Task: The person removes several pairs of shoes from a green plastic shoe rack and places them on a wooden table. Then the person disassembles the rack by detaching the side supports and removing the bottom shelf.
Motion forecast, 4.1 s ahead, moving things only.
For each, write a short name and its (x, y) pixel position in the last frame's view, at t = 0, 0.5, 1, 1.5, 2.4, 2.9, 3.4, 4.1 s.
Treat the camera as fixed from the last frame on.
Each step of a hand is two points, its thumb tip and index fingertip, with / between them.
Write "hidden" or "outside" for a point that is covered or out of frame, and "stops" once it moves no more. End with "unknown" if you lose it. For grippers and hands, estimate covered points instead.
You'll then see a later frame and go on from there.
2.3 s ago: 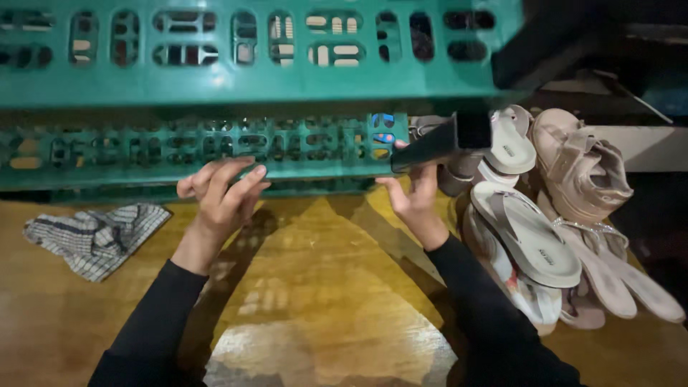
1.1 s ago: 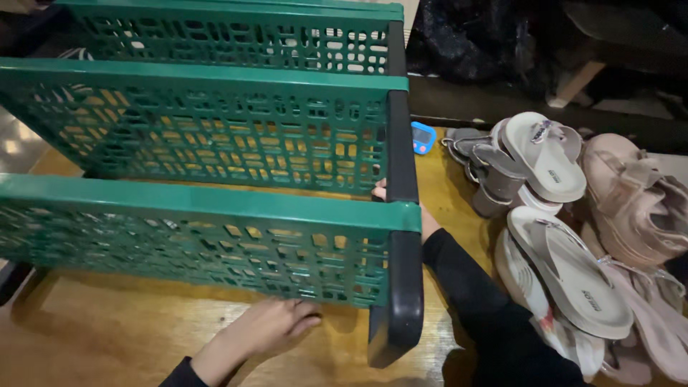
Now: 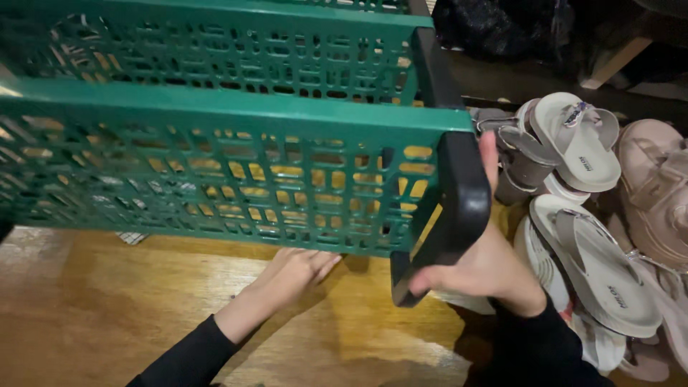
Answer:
green plastic shoe rack: (231, 118) (230, 115) (248, 119) (256, 124) (305, 153) stops
checkered cloth: (129, 234) (124, 234) (345, 294) (376, 329) (370, 328) stops
black U-shaped rack support: (449, 228) (454, 218) (448, 244) (453, 264) (456, 285) stops
left hand: (335, 263)/(340, 249) (215, 195)/(206, 167) (343, 349)/(352, 335) (389, 276)/(398, 257) (392, 295)/(403, 275) (397, 293)/(406, 274) (396, 298)/(404, 284) (392, 300)/(402, 283)
right hand: (406, 278)/(489, 140) (414, 235)/(486, 134) (403, 257)/(462, 168) (411, 286)/(469, 200) (429, 285)/(426, 242) outside outside outside

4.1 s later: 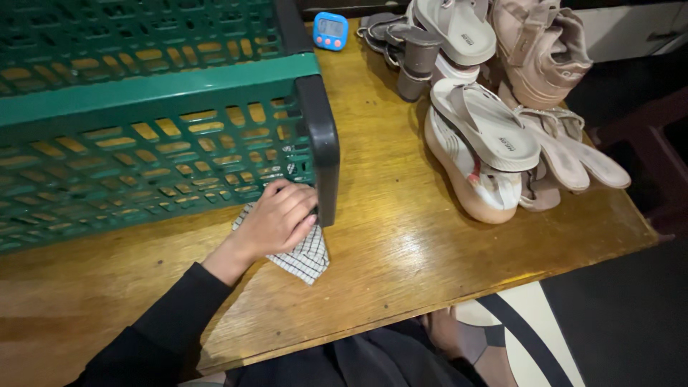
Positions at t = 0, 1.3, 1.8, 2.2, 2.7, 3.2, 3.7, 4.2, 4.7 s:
green plastic shoe rack: (156, 86) (156, 86) (156, 86) (156, 86) (77, 34) (86, 43) (89, 47) (81, 50) (82, 52)
left hand: (312, 218)/(316, 199) (309, 221)/(313, 204) (311, 234)/(317, 211) (302, 230)/(308, 202) (288, 110)/(276, 53) (277, 105)/(278, 56) (280, 117)/(284, 67) (279, 114)/(283, 62) (297, 99)/(280, 43)
right hand: (417, 310)/(420, 295) (435, 274)/(446, 263) (435, 231)/(469, 235) (349, 134)/(341, 103) (296, 124)/(301, 60) (301, 100)/(303, 58) (308, 117)/(316, 106) (303, 123)/(317, 105) (302, 97)/(327, 29)

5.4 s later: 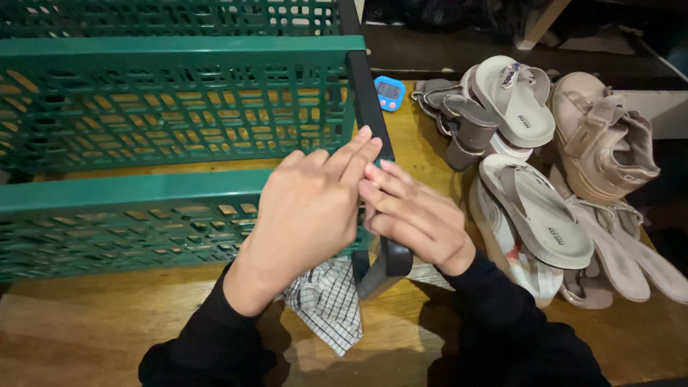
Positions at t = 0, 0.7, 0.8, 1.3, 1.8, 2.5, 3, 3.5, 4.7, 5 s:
green plastic shoe rack: (188, 118) (189, 127) (189, 123) (203, 127) (207, 125) (192, 125) (191, 116) (205, 128) (219, 116) (225, 120)
black U-shaped rack support: (392, 263) (394, 266) (394, 266) (401, 254) (410, 251) (409, 257) (405, 258) (408, 255) (492, 229) (464, 255)
left hand: (352, 194)/(371, 143) (355, 199)/(370, 148) (371, 190)/(369, 147) (382, 184)/(379, 136) (386, 181)/(382, 137) (386, 189)/(379, 145) (384, 187)/(379, 142) (380, 187)/(376, 143) (376, 182)/(373, 138) (372, 183)/(367, 141)
right hand: (370, 226)/(374, 211) (397, 238)/(381, 212) (417, 229)/(408, 187) (368, 256)/(412, 188) (393, 265)/(413, 184) (388, 264)/(411, 189) (370, 255)/(393, 238) (369, 261)/(370, 271) (448, 231)/(470, 218) (418, 231)/(438, 222)

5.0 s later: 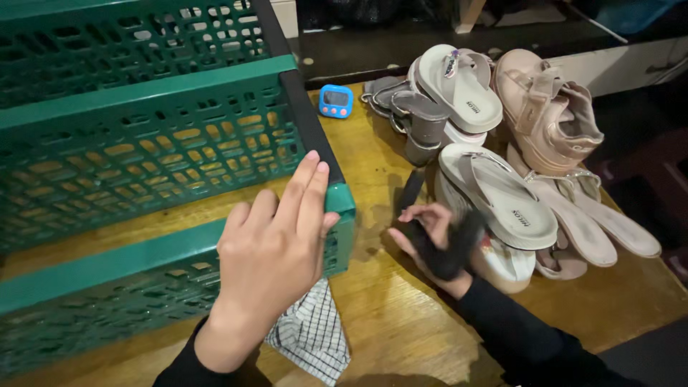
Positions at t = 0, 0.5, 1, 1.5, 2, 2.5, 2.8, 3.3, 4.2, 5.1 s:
green plastic shoe rack: (161, 161) (169, 160) (172, 158) (180, 151) (177, 156) (184, 152) (176, 157) (142, 163) (43, 202) (2, 230)
black U-shaped rack support: (441, 253) (407, 228) (404, 230) (385, 215) (381, 170) (403, 161) (403, 155) (389, 220) stops
left hand: (330, 209)/(316, 165) (330, 207)/(315, 164) (331, 205)/(316, 163) (336, 204)/(320, 162) (341, 207)/(323, 165) (341, 205)/(324, 163) (341, 205)/(324, 162) (345, 208)/(325, 161) (154, 220)/(130, 244) (3, 306)/outside
right hand: (393, 233)/(411, 220) (404, 228)/(405, 218) (418, 231)/(405, 219) (390, 230)/(395, 206) (368, 174)/(384, 166) (399, 171)/(410, 163) (397, 170)/(412, 160) (365, 163)/(372, 140) (315, 207)/(314, 183) (45, 314)/(19, 257)

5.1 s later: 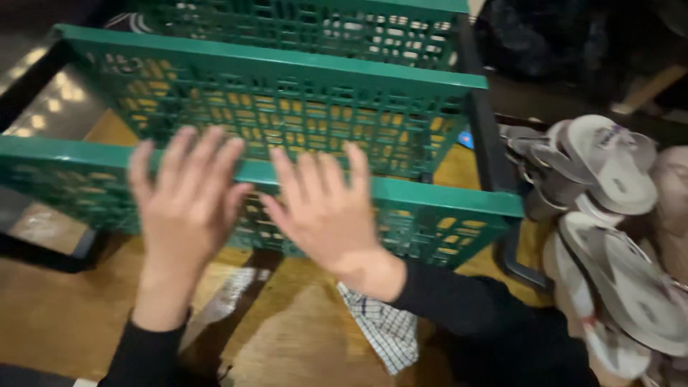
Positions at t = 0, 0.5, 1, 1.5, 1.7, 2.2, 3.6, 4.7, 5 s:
green plastic shoe rack: (274, 129) (298, 147) (307, 128) (321, 117) (319, 121) (328, 127) (332, 124) stops
black U-shaped rack support: (32, 253) outside outside outside outside (12, 226) (27, 222) (321, 261) (534, 354)
left hand: (243, 180)/(230, 145) outside outside outside outside (105, 237)/(109, 236) (109, 232)/(111, 246) (288, 293)/(291, 264) (450, 375)/(467, 336)
right hand: (269, 197)/(282, 150) (38, 169)/outside (8, 151)/outside (38, 159)/outside (38, 158)/(5, 111) (142, 228)/(94, 205) (161, 231)/(114, 216) (295, 313)/(273, 252) (436, 357)/(448, 328)

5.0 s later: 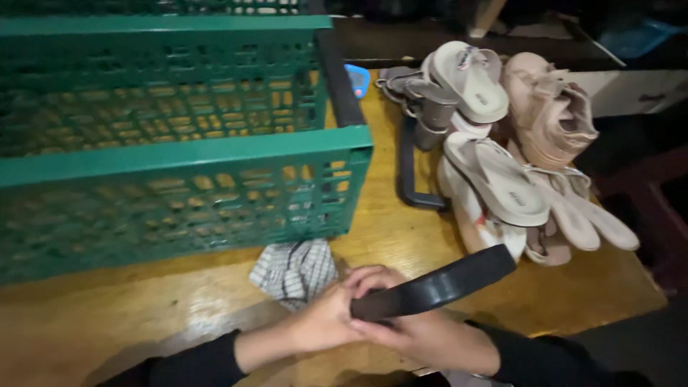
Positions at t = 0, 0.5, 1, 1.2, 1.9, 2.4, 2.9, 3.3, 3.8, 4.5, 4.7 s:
black U-shaped rack support: (406, 163) (406, 163) (406, 163) (406, 163) (383, 185) (400, 172) (394, 164) (392, 164) (389, 166) (486, 120) (485, 117)
black U-shaped rack support: (435, 288) (407, 175) (403, 162) (401, 163) (385, 170) (397, 163) (391, 154) (390, 155) (390, 154) (501, 112) (498, 109)
left hand: (377, 333)/(385, 291) (395, 289)/(398, 256) (390, 291)/(399, 270) (390, 292)/(399, 276) (393, 292)/(392, 288) (392, 294)/(392, 289) stops
right hand: (350, 327)/(355, 296) (406, 200)/(413, 153) (401, 175)/(412, 149) (402, 189)/(409, 157) (378, 194)/(399, 162) (393, 178)/(415, 149) (391, 169)/(410, 144) (383, 171)/(385, 138) (388, 175)/(385, 132) (487, 144)/(506, 100) (485, 130)/(520, 79)

